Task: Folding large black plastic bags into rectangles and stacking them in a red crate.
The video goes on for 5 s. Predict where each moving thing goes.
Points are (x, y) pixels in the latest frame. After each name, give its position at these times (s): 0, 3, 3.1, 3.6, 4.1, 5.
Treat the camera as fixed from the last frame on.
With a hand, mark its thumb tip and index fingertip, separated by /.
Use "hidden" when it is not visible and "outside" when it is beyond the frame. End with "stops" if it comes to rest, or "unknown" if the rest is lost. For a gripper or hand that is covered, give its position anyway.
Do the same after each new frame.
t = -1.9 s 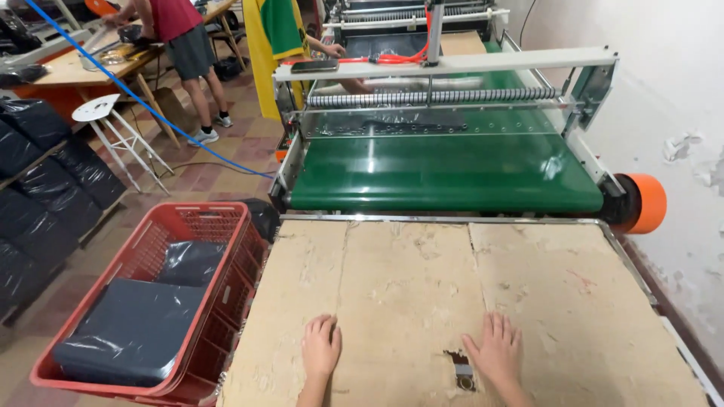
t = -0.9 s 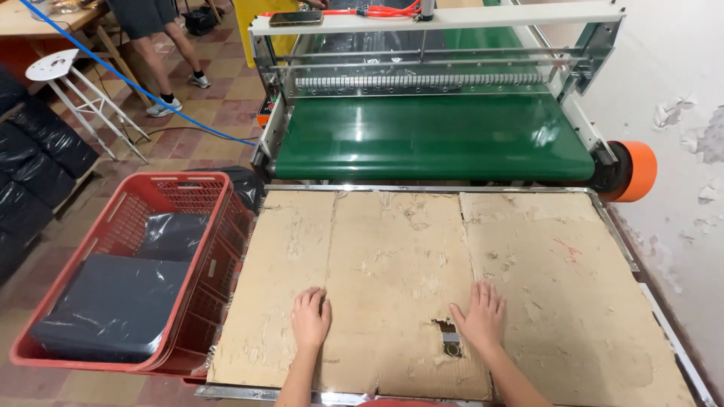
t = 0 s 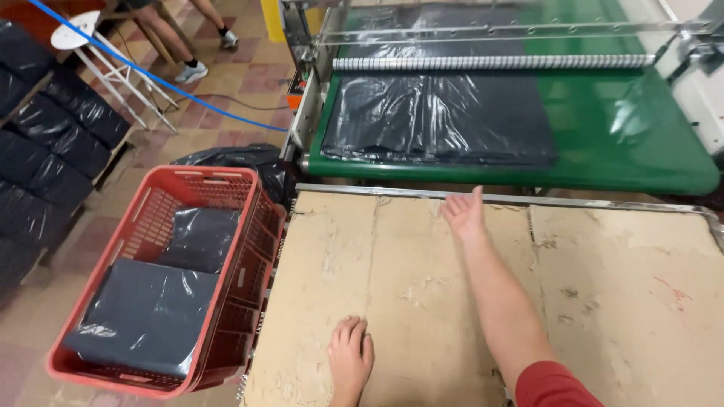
stack of black plastic bags: (436, 90) (422, 333) (452, 317) (446, 285) (437, 298) (436, 304)
left hand: (367, 335)/(365, 324) (261, 286)/(269, 272) (281, 235)/(290, 221) (300, 358)/(277, 362) (275, 399)/(277, 404) (306, 216)/(298, 215)
right hand: (479, 185)/(461, 195) (535, 225)/(535, 207) (577, 244)/(580, 230) (598, 389)/(619, 397) (594, 399)/(605, 400) (422, 361)/(425, 322)

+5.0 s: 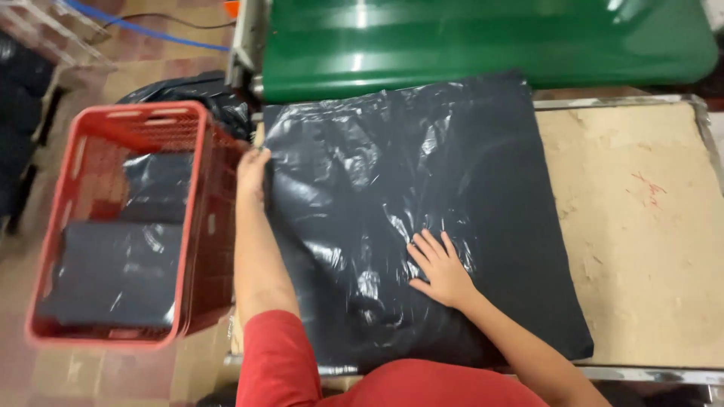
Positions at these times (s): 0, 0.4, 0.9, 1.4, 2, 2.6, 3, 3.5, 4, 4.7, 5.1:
stack of black plastic bags: (416, 226) (403, 213) (400, 214) (414, 236) (416, 247) (414, 220) (418, 253) (419, 262) (426, 261) (432, 260) (427, 270)
left hand: (270, 148)/(261, 147) (357, 140)/(346, 115) (417, 185)/(409, 153) (333, 192)/(325, 174) (250, 193)/(252, 177) (266, 173)/(267, 164) (282, 300)/(284, 297) (383, 288)/(376, 271) (364, 274)/(332, 249) (332, 316)/(311, 280) (363, 370)/(361, 367)
right hand: (406, 281)/(407, 244) (436, 212)/(437, 192) (506, 97)/(521, 85) (554, 158)/(548, 161) (577, 197)/(552, 201) (582, 152)/(587, 150) (558, 296)/(553, 306) (439, 295)/(446, 271) (472, 258)/(497, 228) (520, 241)/(549, 218) (367, 337)/(368, 301)

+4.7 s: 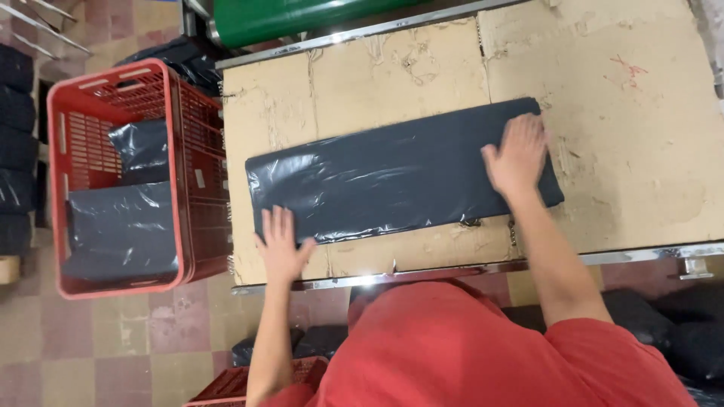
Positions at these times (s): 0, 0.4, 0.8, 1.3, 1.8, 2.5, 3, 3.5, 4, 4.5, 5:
stack of black plastic bags: (402, 175) (398, 187) (402, 189) (439, 188) (454, 193) (462, 192) (448, 206) (213, 305) outside (101, 135) (169, 148)
left hand: (315, 241)/(290, 211) (348, 283)/(345, 282) (316, 262)/(309, 256) (366, 162)/(382, 189) (382, 178)/(374, 186) (456, 140)/(438, 103) (403, 188)/(396, 183) (228, 298)/(199, 270) outside (58, 131)/(61, 133) (127, 148)/(125, 152)
right hand: (487, 144)/(513, 115) (351, 257)/(346, 223) (348, 257)/(340, 226) (448, 232)/(423, 231) (444, 253)/(450, 256) (424, 257)/(437, 221) (513, 168)/(532, 146) (265, 269)/(242, 248) (261, 196)/(260, 169) (269, 193)/(268, 171) (269, 190)/(265, 168)

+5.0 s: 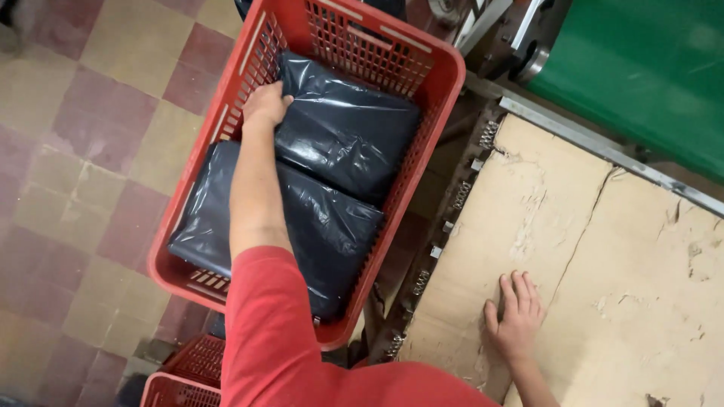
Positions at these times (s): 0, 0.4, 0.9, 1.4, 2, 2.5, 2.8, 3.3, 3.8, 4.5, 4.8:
left hand: (290, 97)/(281, 96) (354, 163)/(365, 109) (438, 215)/(434, 180) (556, 354)/(556, 334) (573, 351)/(572, 337) (574, 351)/(570, 337) (573, 350)/(570, 335) (571, 348)/(569, 335) (571, 348)/(569, 335) (561, 350)/(558, 331) (613, 323)/(605, 308)
right hand: (490, 301)/(503, 278) (490, 305)/(504, 281) (500, 317)/(515, 295) (572, 369)/(575, 351) outside outside outside outside outside outside/(684, 397) outside/(689, 399)

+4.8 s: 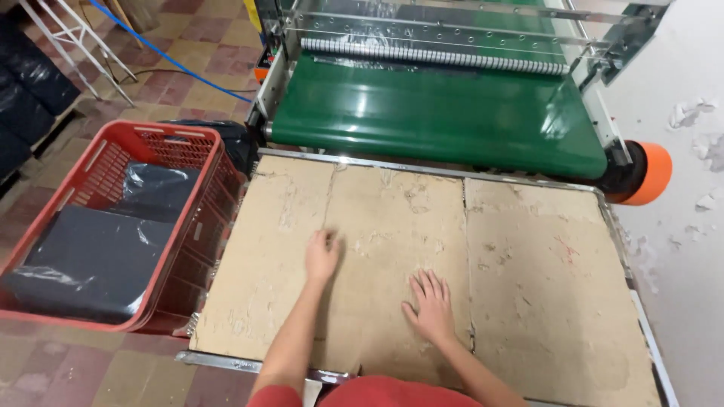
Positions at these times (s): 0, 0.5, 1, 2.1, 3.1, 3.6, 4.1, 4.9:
stack of black plastic bags: (385, 34) (385, 34) (384, 110) (477, 299) (394, 197) (391, 208) (400, 226) (405, 226)
left hand: (337, 239)/(334, 233) (358, 160)/(363, 165) (328, 164)/(333, 171) (215, 243)/(218, 265) (264, 257)/(256, 256) (255, 274)/(244, 278) (245, 302)/(237, 305) (244, 307)/(241, 315)
right hand: (402, 301)/(410, 275) (402, 298)/(409, 273) (404, 299)/(411, 274) outside (487, 284)/(496, 279) (508, 312)/(511, 297) (514, 327)/(507, 321) (506, 328)/(513, 335)

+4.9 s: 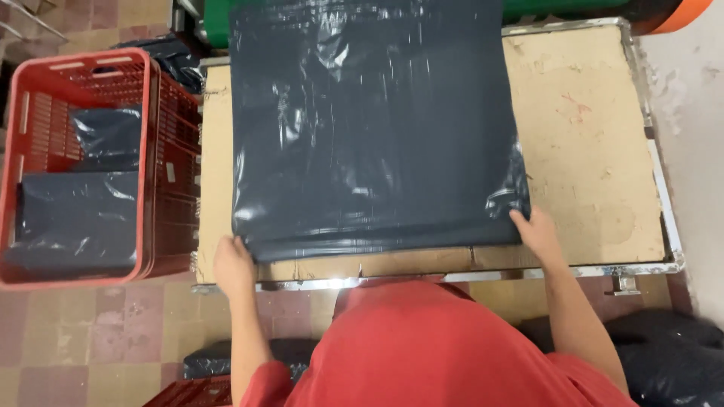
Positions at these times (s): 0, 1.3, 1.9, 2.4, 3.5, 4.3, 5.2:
stack of black plastic bags: (376, 127) (366, 133) (374, 152) (380, 157) (376, 156) (381, 178) (380, 177)
left hand: (238, 240)/(238, 248) (352, 92)/(340, 72) (312, 100)/(302, 82) (223, 123)/(218, 105) (237, 186)/(239, 176) (363, 183)/(358, 158) (281, 204)/(258, 184)
right hand: (509, 210)/(517, 215) (463, 26)/(507, 13) (494, 77)/(499, 59) (503, 105)/(493, 98) (496, 163)/(492, 153) (356, 180)/(357, 153) (454, 149)/(478, 129)

